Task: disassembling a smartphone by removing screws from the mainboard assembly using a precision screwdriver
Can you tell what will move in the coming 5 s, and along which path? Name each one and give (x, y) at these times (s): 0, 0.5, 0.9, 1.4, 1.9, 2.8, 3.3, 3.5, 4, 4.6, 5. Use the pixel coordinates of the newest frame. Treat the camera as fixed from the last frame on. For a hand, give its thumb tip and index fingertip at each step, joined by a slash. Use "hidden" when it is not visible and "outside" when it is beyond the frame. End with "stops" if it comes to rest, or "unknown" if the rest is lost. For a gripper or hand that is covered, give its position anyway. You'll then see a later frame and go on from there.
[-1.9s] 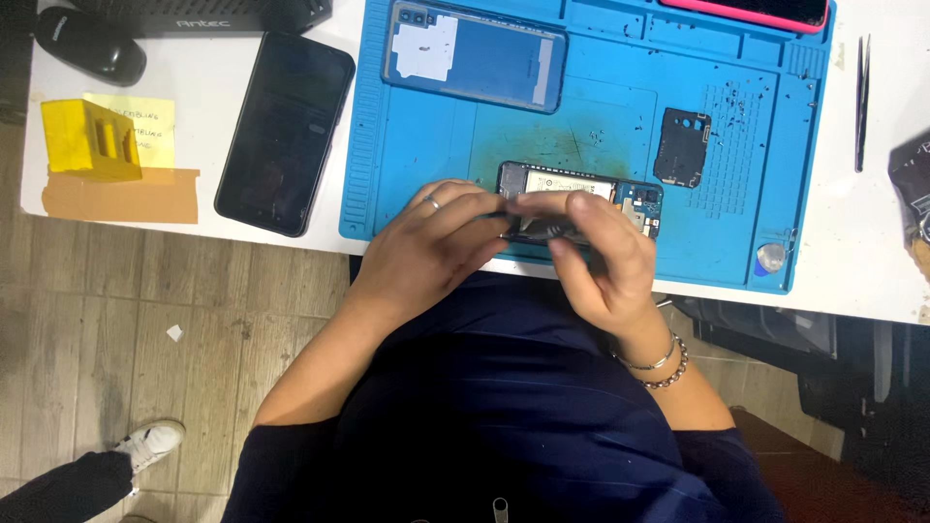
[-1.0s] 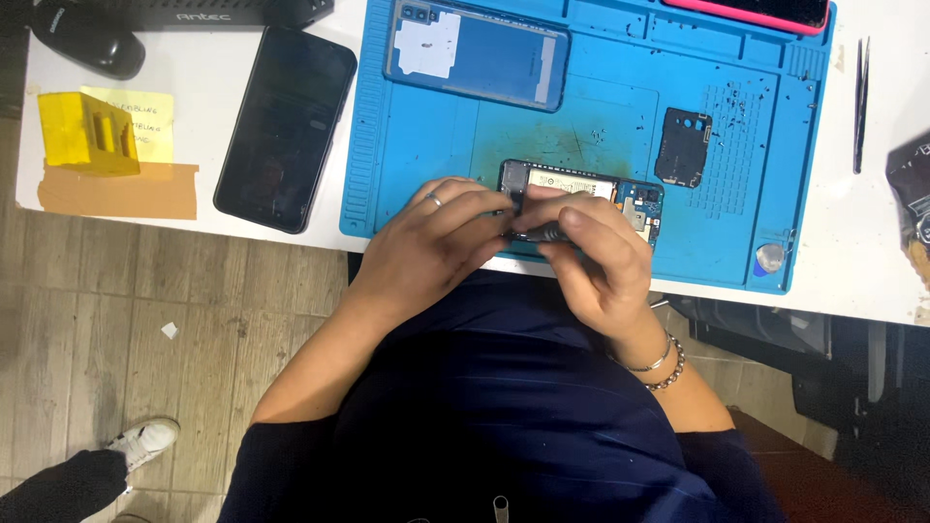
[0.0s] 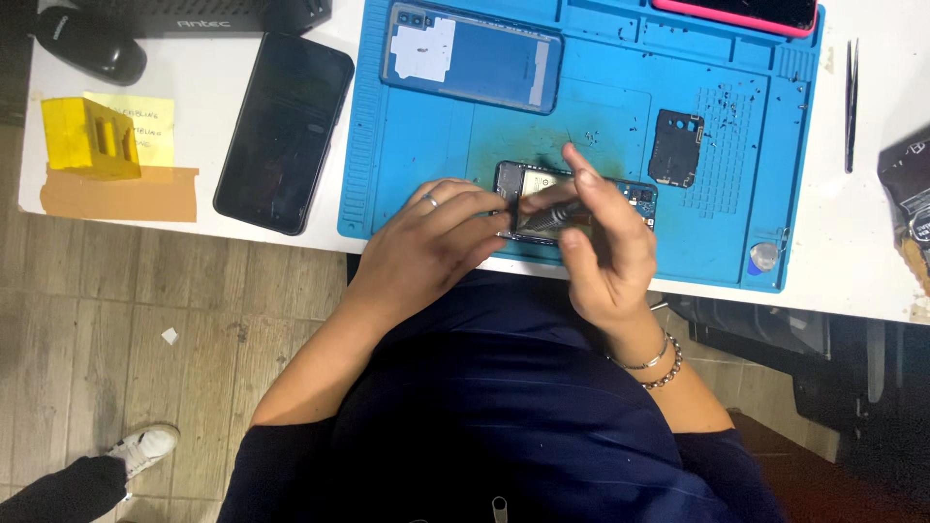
black precision screwdriver: (555, 216) (550, 220) (548, 221) (548, 221) (565, 210) (553, 208) (546, 210) (548, 210) (536, 219) (521, 222) (700, 196)
left hand: (502, 242)/(511, 227) (502, 240)/(506, 226) (500, 243)/(504, 229) (499, 243)/(504, 228) (498, 244)/(506, 227) (477, 222)/(497, 213) (478, 221)/(497, 212) (479, 221)/(498, 213) (478, 222)/(497, 213) (482, 220)/(498, 215) (502, 252)/(516, 162)
right hand: (563, 228)/(571, 178) (550, 229)/(565, 187) (545, 235)/(566, 188) (543, 234)/(579, 188) (536, 226)/(605, 169) (527, 230)/(585, 165) (527, 226)/(577, 169) (526, 229)/(580, 169) (514, 236)/(556, 178) (490, 238)/(528, 192) (658, 198)/(798, 164)

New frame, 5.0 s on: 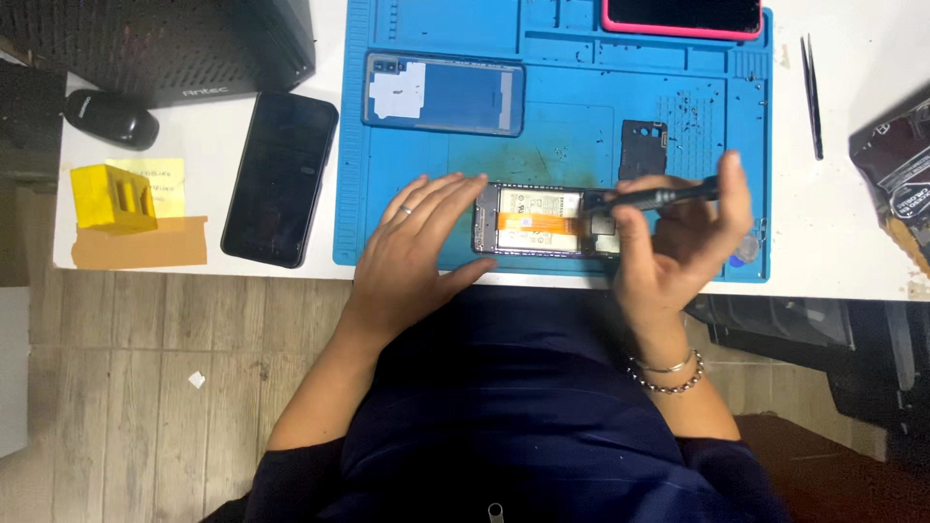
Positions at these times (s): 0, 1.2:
black precision screwdriver: (654, 196) (760, 156)
left hand: (486, 266)/(486, 182) (527, 240)/(541, 146)
right hand: (619, 202)/(733, 158) (754, 162)/(848, 89)

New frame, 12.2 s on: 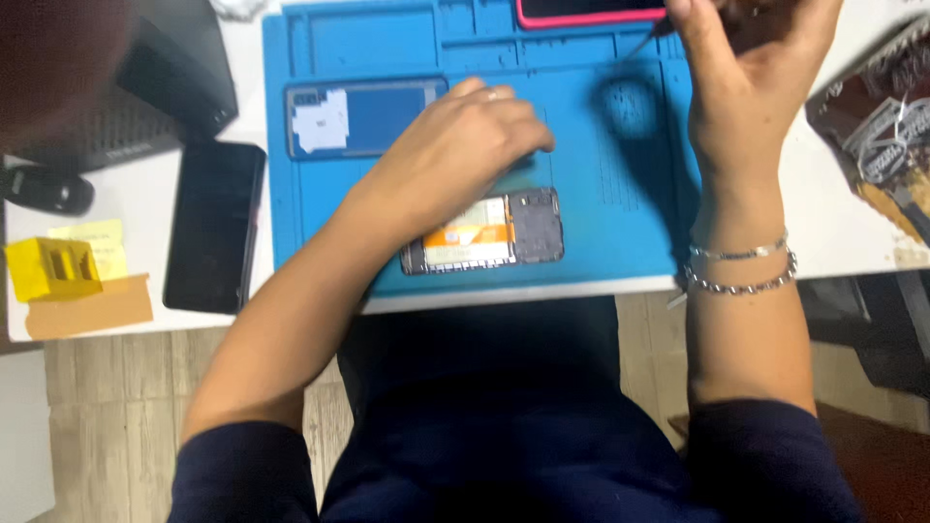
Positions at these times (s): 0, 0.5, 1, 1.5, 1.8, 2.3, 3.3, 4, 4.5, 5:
black precision screwdriver: (661, 29) outside outside outside outside outside outside outside outside outside
left hand: (521, 162)/(535, 160) (168, 199)/(190, 129) (162, 211)/(170, 147) (175, 215)/(189, 160) (222, 184)/(249, 125) (540, 159)/(546, 158) (539, 181)/(532, 192) (539, 183)/(527, 195) (527, 185)/(529, 196) (517, 180)/(512, 186)

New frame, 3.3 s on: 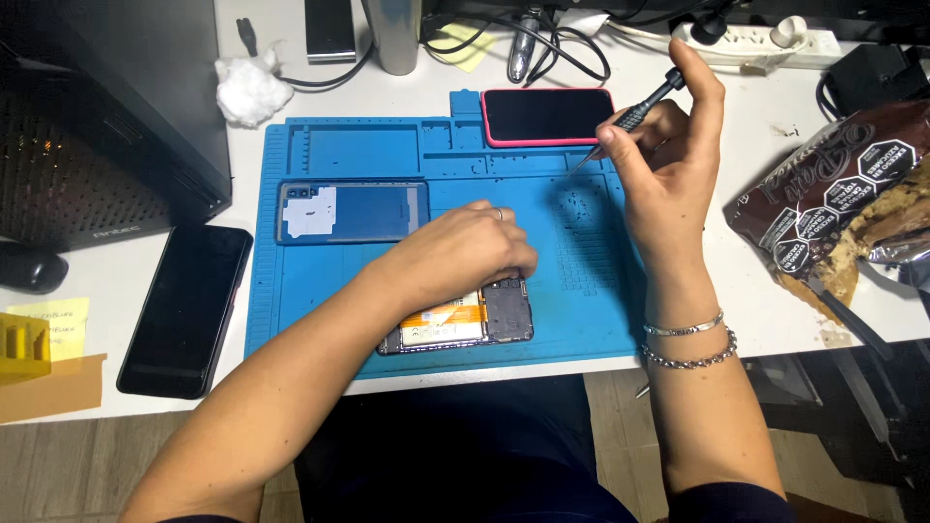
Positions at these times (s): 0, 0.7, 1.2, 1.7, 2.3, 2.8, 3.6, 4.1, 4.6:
left hand: (510, 274)/(504, 284) (510, 276)/(499, 286) (499, 277)/(501, 287) (490, 273)/(485, 278) (494, 285)/(499, 291) (489, 277)/(490, 285) (500, 284)/(498, 293) (496, 285)/(492, 294) (486, 290)/(488, 296)
right hand: (602, 122)/(675, 50) (603, 123)/(676, 50) (599, 123)/(671, 50) (597, 125)/(669, 51) (592, 127)/(657, 52) stops

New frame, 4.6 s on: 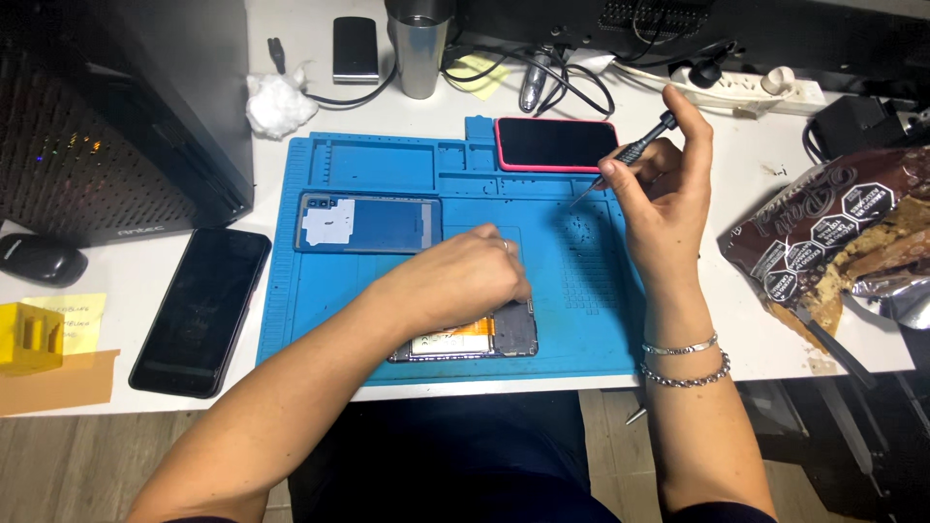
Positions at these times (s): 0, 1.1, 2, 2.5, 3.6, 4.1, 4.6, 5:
black precision screwdriver: (631, 153) (574, 246) (567, 250) stops
left hand: (495, 303)/(496, 309) (492, 357)/(491, 296) (491, 358)/(490, 298) (489, 353)/(508, 326) stops
right hand: (604, 159)/(667, 95) (553, 259)/(594, 198) (558, 266)/(578, 214) (557, 265)/(572, 213) (564, 262)/(568, 213) (556, 265)/(566, 218) (548, 267)/(567, 215) (546, 267)/(569, 215)

